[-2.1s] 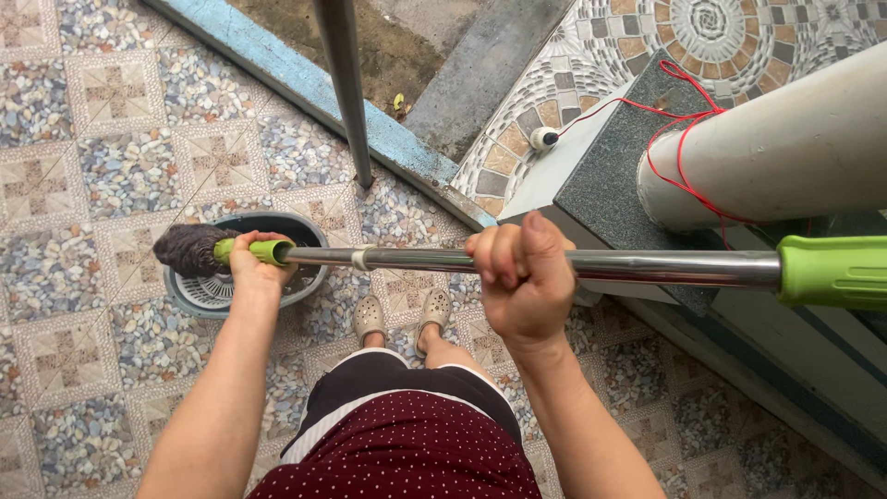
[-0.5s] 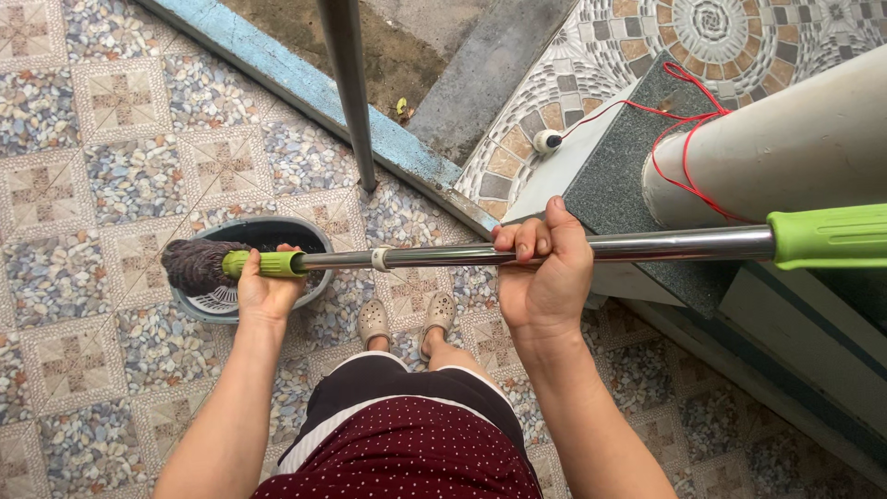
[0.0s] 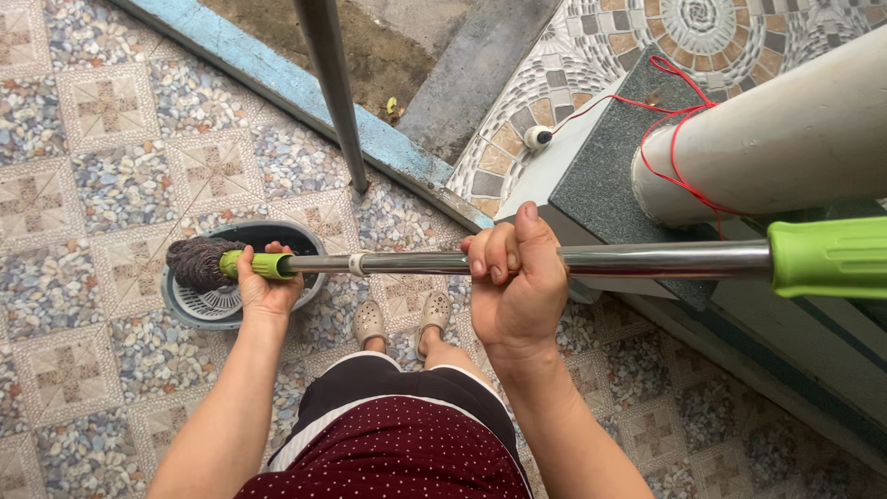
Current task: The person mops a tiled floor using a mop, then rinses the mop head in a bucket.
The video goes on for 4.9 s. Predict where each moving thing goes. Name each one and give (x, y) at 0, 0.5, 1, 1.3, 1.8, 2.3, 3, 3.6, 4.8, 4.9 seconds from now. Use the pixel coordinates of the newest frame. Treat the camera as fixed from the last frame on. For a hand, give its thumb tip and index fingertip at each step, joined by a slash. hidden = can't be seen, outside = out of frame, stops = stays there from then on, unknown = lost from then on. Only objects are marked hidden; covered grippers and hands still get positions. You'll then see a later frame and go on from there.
mop with metal pole and green grips: (423, 262) (424, 268) (405, 275) (405, 280) (424, 277) (490, 355) outside outside outside outside
left hand: (249, 242)/(268, 244) (247, 242)/(250, 249) (275, 259)/(275, 260) (281, 265)/(282, 265) (292, 257)/(297, 262) (346, 277)/(350, 281) (565, 367)/(561, 370) (696, 471)/(693, 473) outside outside
right hand: (538, 206)/(521, 260) (539, 221)/(526, 267) (478, 237)/(481, 286) (466, 255)/(472, 300) (601, 252)/(597, 262) outside/(782, 444) outside outside outside outside

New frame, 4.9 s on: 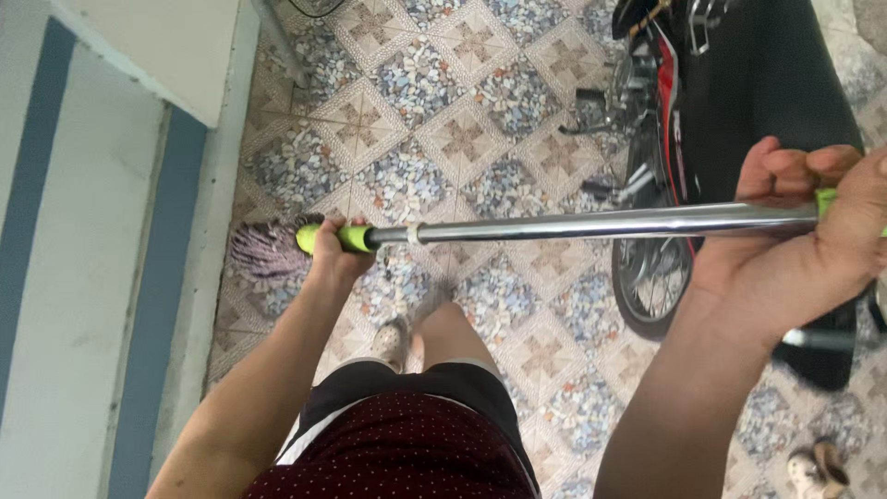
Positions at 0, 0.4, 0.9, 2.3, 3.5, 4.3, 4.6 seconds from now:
mop with metal pole and green grips: (474, 230) (493, 39) outside outside outside outside outside
left hand: (345, 219)/(353, 221) (362, 102)/(367, 106) outside outside outside outside outside
right hand: (885, 180)/(842, 197) outside outside outside outside outside outside

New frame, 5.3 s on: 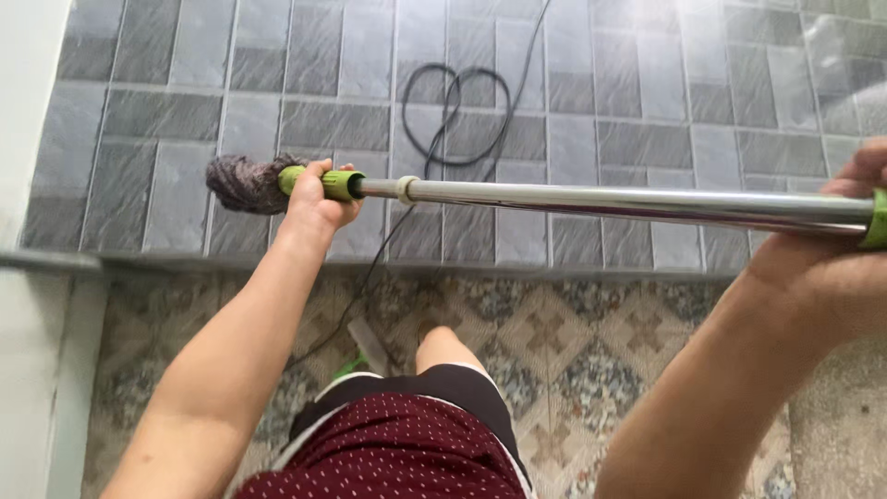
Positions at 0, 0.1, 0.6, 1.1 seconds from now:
mop with metal pole and green grips: (471, 193) (471, 161) (413, 46) outside
left hand: (329, 161)/(338, 167) (323, 142)/(334, 146) (280, 95)/(291, 97) outside
right hand: outside/(864, 206) outside outside outside

